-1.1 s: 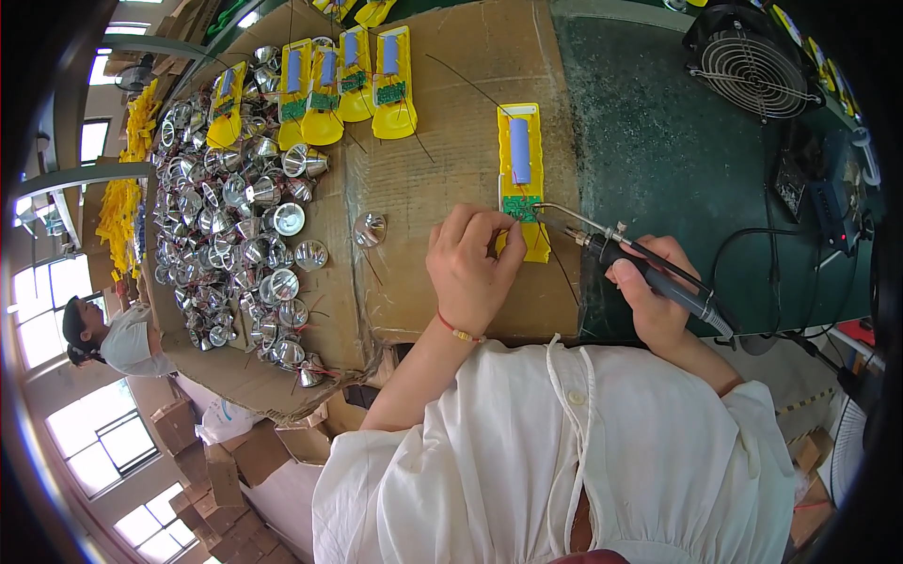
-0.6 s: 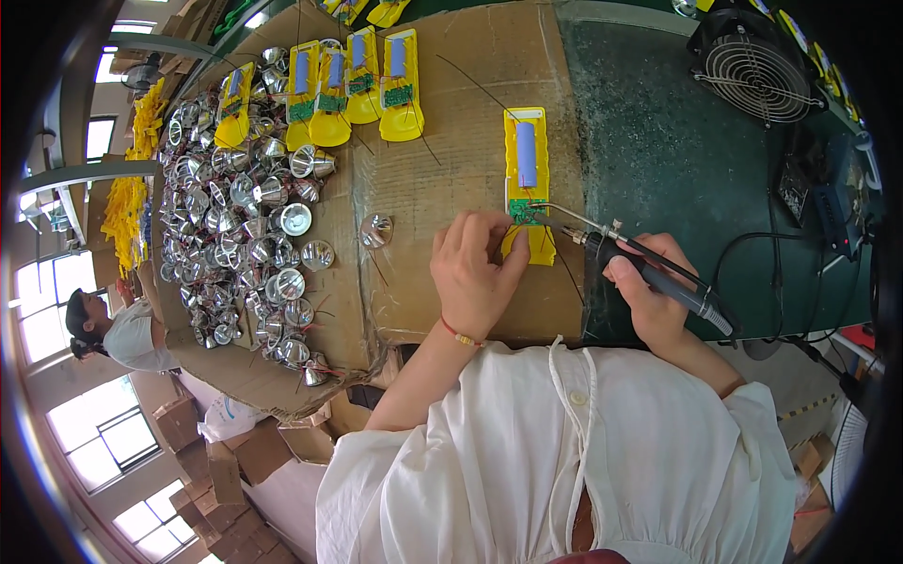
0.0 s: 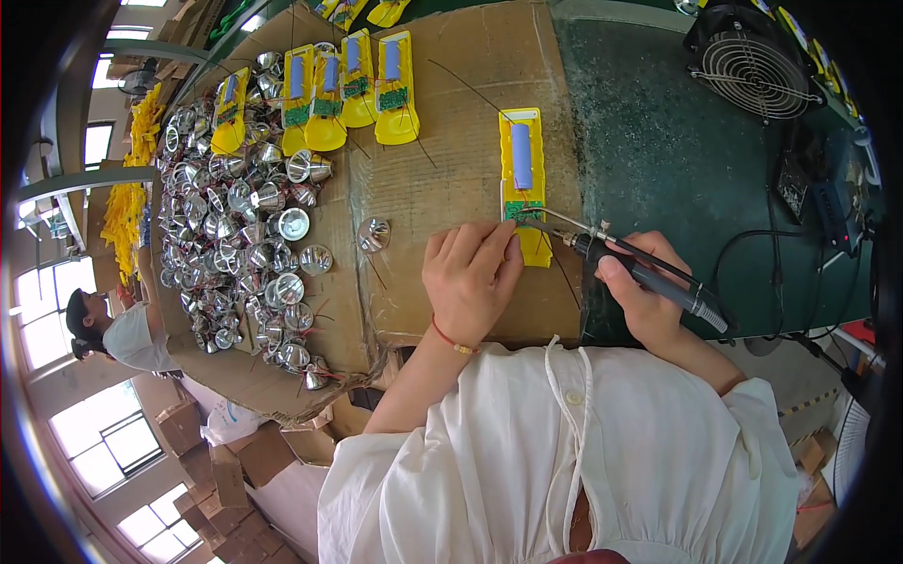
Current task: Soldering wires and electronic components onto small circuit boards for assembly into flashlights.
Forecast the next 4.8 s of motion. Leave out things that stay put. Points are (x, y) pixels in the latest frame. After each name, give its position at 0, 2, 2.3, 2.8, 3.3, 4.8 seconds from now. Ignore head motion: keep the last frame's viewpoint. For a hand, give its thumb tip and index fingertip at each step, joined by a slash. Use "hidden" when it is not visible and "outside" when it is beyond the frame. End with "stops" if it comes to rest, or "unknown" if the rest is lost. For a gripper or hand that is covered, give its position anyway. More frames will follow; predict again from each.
soldering iron: (635, 268) (680, 242) (696, 219) (705, 222) (701, 251) (658, 246)
yellow flashlight housing with circuit board: hidden outside (532, 33) (535, 150) stops
yellow flashlight housing with circuit board: hidden outside (484, 38) (459, 104) stops
left hand: (510, 238)/(508, 225) outside (515, 65)/(506, 58) (396, 220)/(358, 217) (389, 244)/(374, 233) (532, 197)/(521, 204)
right hand: (606, 260)/(615, 248) (673, 253)/(686, 244) (692, 216)/(690, 215) (693, 215)/(694, 205) (686, 244)/(689, 231) (625, 235)/(640, 223)

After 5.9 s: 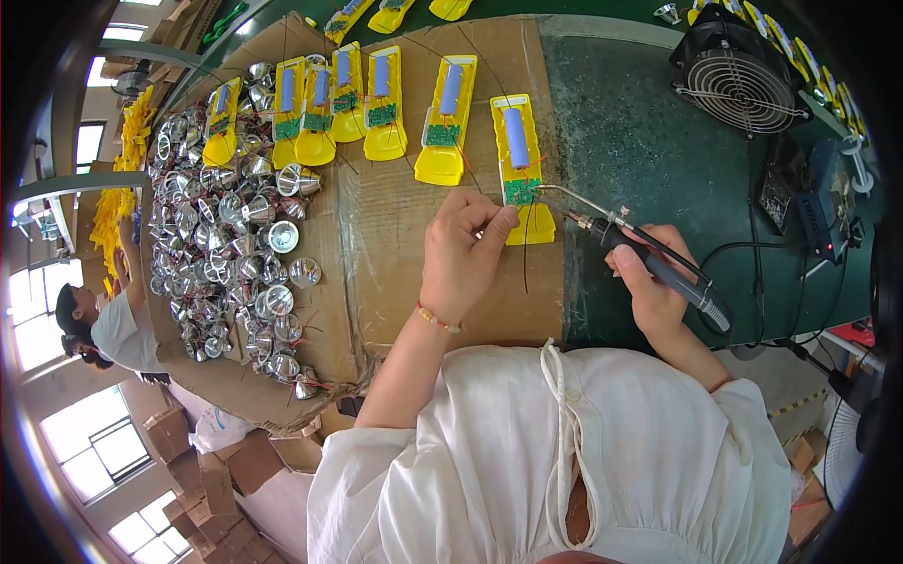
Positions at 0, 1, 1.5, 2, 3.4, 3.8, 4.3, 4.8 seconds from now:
soldering iron: (641, 255) (645, 257) (646, 255) (642, 246) (664, 260) (674, 252) (671, 236) (679, 238)
yellow flashlight housing with circuit board: (521, 168) (521, 168) (521, 168) (521, 168) (526, 162) (604, 44) outside outside
yellow flashlight housing with circuit board: (446, 120) (446, 120) (446, 120) (446, 120) (446, 120) (446, 120) (458, 131) (505, 178)
silver reflector cup: hidden hidden hidden hidden (498, 226) (543, 96) outside outside
left hand: (510, 213)/(506, 218) (516, 210)/(510, 219) (506, 207)/(499, 211) (515, 215)/(501, 219) (501, 203)/(481, 207) (557, 73)/(538, 77) (477, 132)/(471, 80) (326, 233)/(296, 241)
right hand: (616, 246)/(626, 232) (625, 250)/(633, 237) (617, 244)/(627, 230) (614, 239)/(621, 227) (640, 248)/(650, 237) (654, 243)/(663, 239) (655, 231)/(661, 224) (665, 230)/(667, 221)

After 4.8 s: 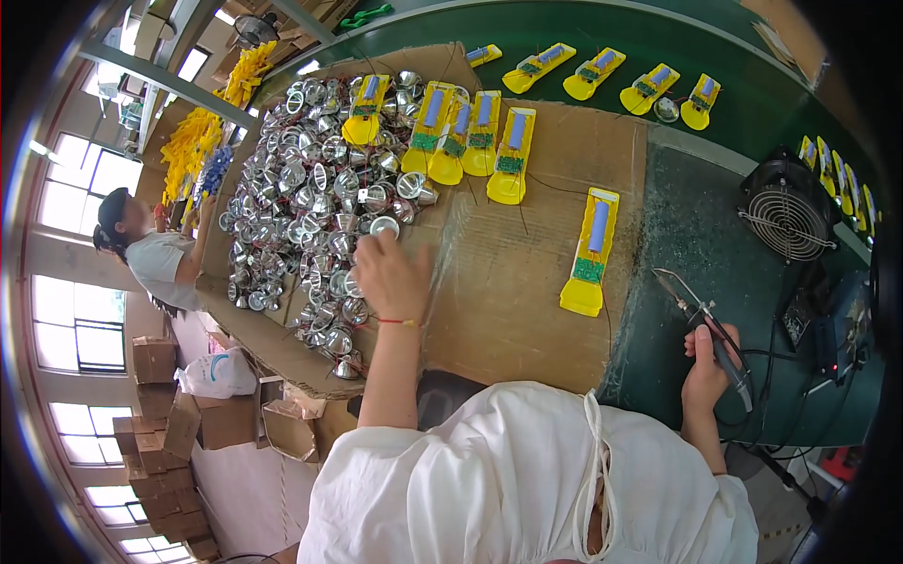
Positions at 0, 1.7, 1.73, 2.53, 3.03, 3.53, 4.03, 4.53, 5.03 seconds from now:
soldering iron: (711, 334) (661, 333) (660, 333) (666, 348) (665, 344) (665, 345) (676, 344) (661, 346) (665, 348)
left hand: (422, 243)/(393, 239) (568, 281)/(562, 285) (568, 281)/(562, 285) (573, 287)/(567, 287) stops
right hand: (702, 325)/(704, 319) (635, 319)/(646, 315) (636, 319)/(646, 316) (646, 335)/(656, 328) (646, 332)/(655, 327) (645, 332)/(654, 326) (657, 332)/(664, 324) (638, 328)/(648, 325) (640, 331)/(650, 327)

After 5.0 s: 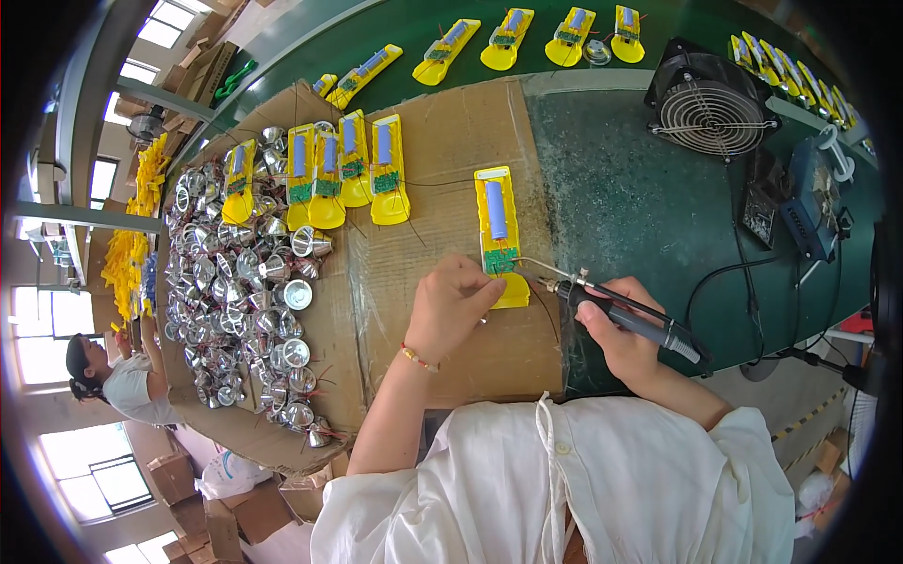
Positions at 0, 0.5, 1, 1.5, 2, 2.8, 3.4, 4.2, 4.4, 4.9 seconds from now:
soldering iron: (617, 310) (646, 298) (671, 292) (679, 276) (659, 299) (661, 299) (662, 306) (682, 279) (681, 267) (678, 278)
yellow flashlight housing with circuit board: (498, 237) (498, 237) (498, 237) (492, 234) (430, 44) (464, 11) stops
yellow flashlight housing with circuit board: (446, 52) (446, 52) (446, 52) (446, 52) (446, 52) (489, 52) (459, 89) (411, 155) stops
yellow flashlight housing with circuit board: (506, 38) (506, 38) (506, 38) (506, 38) (506, 38) (539, 31) (493, 235) stops
silver reflector cup: hidden hidden hidden (488, 331) (426, 92) (450, 37) stops
left hand: (497, 284)/(493, 286) (495, 282)/(490, 286) (493, 287)/(485, 293) (471, 276)/(467, 284) (405, 69)/(402, 75) (501, 68)/(495, 70) (566, 42)/(548, 38) (331, 262)/(287, 258) (267, 260)/(237, 275) (402, 293)/(364, 270)
right hand: (582, 304)/(592, 294) (620, 291)/(626, 282) (652, 283)/(657, 274) (660, 264)/(661, 256) (636, 291)/(647, 281) (635, 295)/(649, 286) (630, 295)/(640, 285) (664, 268)/(665, 262) (666, 259)/(667, 252) (669, 269)/(665, 259)

